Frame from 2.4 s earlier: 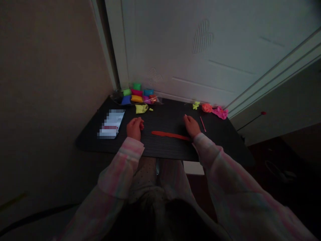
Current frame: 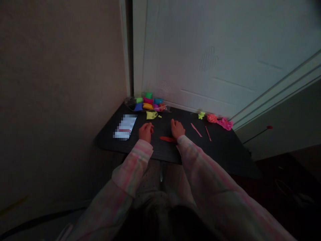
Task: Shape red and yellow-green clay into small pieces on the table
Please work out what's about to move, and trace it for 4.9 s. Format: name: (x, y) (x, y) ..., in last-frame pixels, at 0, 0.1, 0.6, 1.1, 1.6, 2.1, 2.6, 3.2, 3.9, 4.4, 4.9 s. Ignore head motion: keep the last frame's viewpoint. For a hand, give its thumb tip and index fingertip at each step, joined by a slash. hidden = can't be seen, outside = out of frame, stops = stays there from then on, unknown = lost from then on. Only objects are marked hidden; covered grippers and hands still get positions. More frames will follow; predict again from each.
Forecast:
red clay piece: (169, 139) (169, 139) (169, 139) (169, 139) (169, 139) (169, 139) (169, 139) (169, 139) (169, 139) (169, 139) (184, 139)
left hand: (151, 123)/(153, 127) (151, 123)/(152, 127) (150, 122)/(152, 127) (150, 123)/(152, 126) (151, 122)/(152, 126) (150, 122)/(151, 126) (150, 122)/(151, 126) (151, 122)/(151, 125) (150, 122)/(151, 126) (155, 125)/(156, 127) (166, 140)/(165, 137)
right hand: (170, 120)/(170, 123) (166, 119)/(167, 122) (155, 123)/(161, 124) (173, 116)/(168, 119) (158, 123)/(162, 124) (176, 120)/(175, 122) (176, 121)/(174, 123) (178, 128)/(180, 128) (189, 129)/(187, 130) (195, 129)/(190, 128) (194, 148)/(193, 146)

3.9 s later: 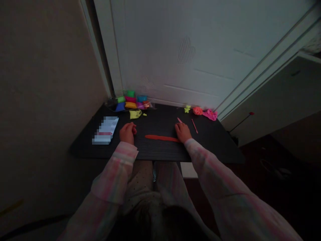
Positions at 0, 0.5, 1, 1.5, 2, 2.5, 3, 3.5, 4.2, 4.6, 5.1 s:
red clay piece: (165, 138) (165, 138) (173, 132) (173, 120) (166, 122) (160, 126) (157, 124) (156, 124) (156, 127) stops
left hand: (133, 123)/(135, 126) (138, 125)/(140, 127) (152, 139)/(152, 136) (162, 142)/(161, 140) (151, 140)/(152, 139) stops
right hand: (176, 125)/(175, 126) (181, 124)/(177, 124) (182, 143)/(181, 142) (171, 119)/(169, 115) (166, 152)/(164, 149) (161, 152)/(163, 150) (162, 149)/(163, 145) (161, 150)/(163, 140) (164, 150)/(163, 148) (164, 150)/(163, 149) (165, 146)/(164, 144)

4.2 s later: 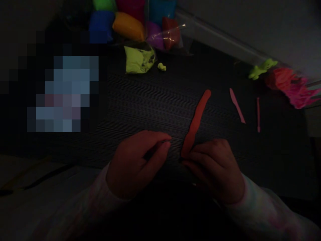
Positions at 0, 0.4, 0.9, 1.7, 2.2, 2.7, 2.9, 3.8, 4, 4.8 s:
red clay piece: (195, 125) (194, 124) (195, 121) (194, 122) (192, 121) (188, 121) (188, 121) (193, 114) (194, 113) (194, 112)
right hand: (188, 163)/(186, 158) (187, 161)/(184, 157) (190, 151)/(189, 146) (183, 182)/(185, 154) (184, 169)/(189, 139) (186, 169)/(194, 138) (182, 178)/(186, 148) (185, 156)/(194, 126) (185, 149)/(196, 119) (190, 152)/(206, 118)

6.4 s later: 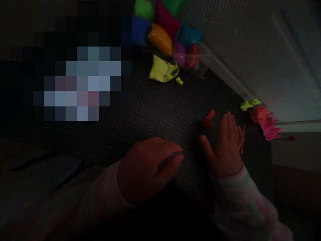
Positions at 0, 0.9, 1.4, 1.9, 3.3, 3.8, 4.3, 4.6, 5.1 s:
red clay piece: (208, 120) (212, 114) (215, 112) (222, 121) (214, 145) (214, 143) (207, 143) (212, 145) (221, 141)
left hand: (181, 158)/(184, 153) (181, 158)/(185, 154) (180, 158)/(185, 154) (182, 145)/(184, 140) (201, 135)/(199, 124) (197, 134)/(203, 131) (196, 135)/(195, 127) (200, 138)/(193, 121) (192, 129)/(197, 124)
right hand: (198, 138)/(220, 115) (203, 127)/(217, 109) (205, 117)/(217, 105) (218, 128)/(212, 113) (201, 155)/(205, 135) (199, 151)/(209, 126) (190, 149)/(194, 133) (191, 151)/(197, 131) (195, 145)/(203, 130)

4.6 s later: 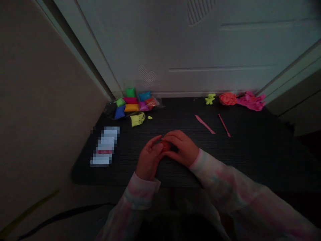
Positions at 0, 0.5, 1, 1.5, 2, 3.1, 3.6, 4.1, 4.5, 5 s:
red clay piece: (166, 146) (167, 142) (227, 106) (236, 111) stops
small yellow-green clay lump: (150, 118) (150, 118) (150, 118) (150, 118) (150, 118) (150, 118) (150, 118) (148, 119) (155, 123) (165, 127)
thin pink sculpting stick: (224, 125) (224, 125) (224, 125) (224, 125) (223, 122) hidden (205, 122) stops
left hand: (162, 145)/(160, 137) (156, 142)/(161, 138) (155, 143)/(159, 139) (155, 143)/(158, 140) (155, 144)/(158, 141) (146, 126)/(145, 118) (141, 123)/(139, 117) (137, 125)/(134, 119) (138, 124)/(137, 122) (147, 119)/(136, 114)
right hand: (163, 155)/(162, 142) (164, 150)/(164, 139) (221, 110)/(227, 103) (233, 115)/(239, 107) (222, 122)/(222, 122) (199, 118)/(197, 114) (171, 127)/(167, 125) (151, 124)/(147, 116) (149, 121)/(149, 120) (165, 128)/(165, 125)

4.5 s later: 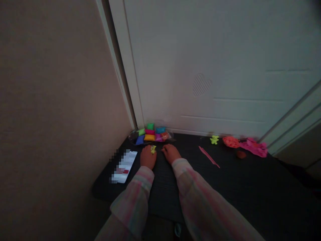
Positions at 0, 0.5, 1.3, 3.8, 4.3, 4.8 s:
small yellow-green clay lump: (168, 152) (176, 158) (185, 155) hidden hidden hidden
left hand: (154, 151)/(153, 150) (162, 148)/(154, 143) (185, 154)/(185, 155) (172, 145)/(185, 143) stops
right hand: (163, 150)/(162, 149) (176, 159)/(176, 156) (185, 157)/(185, 154) (174, 162)/(174, 146) (171, 162)/(169, 146) (167, 165)/(164, 148)

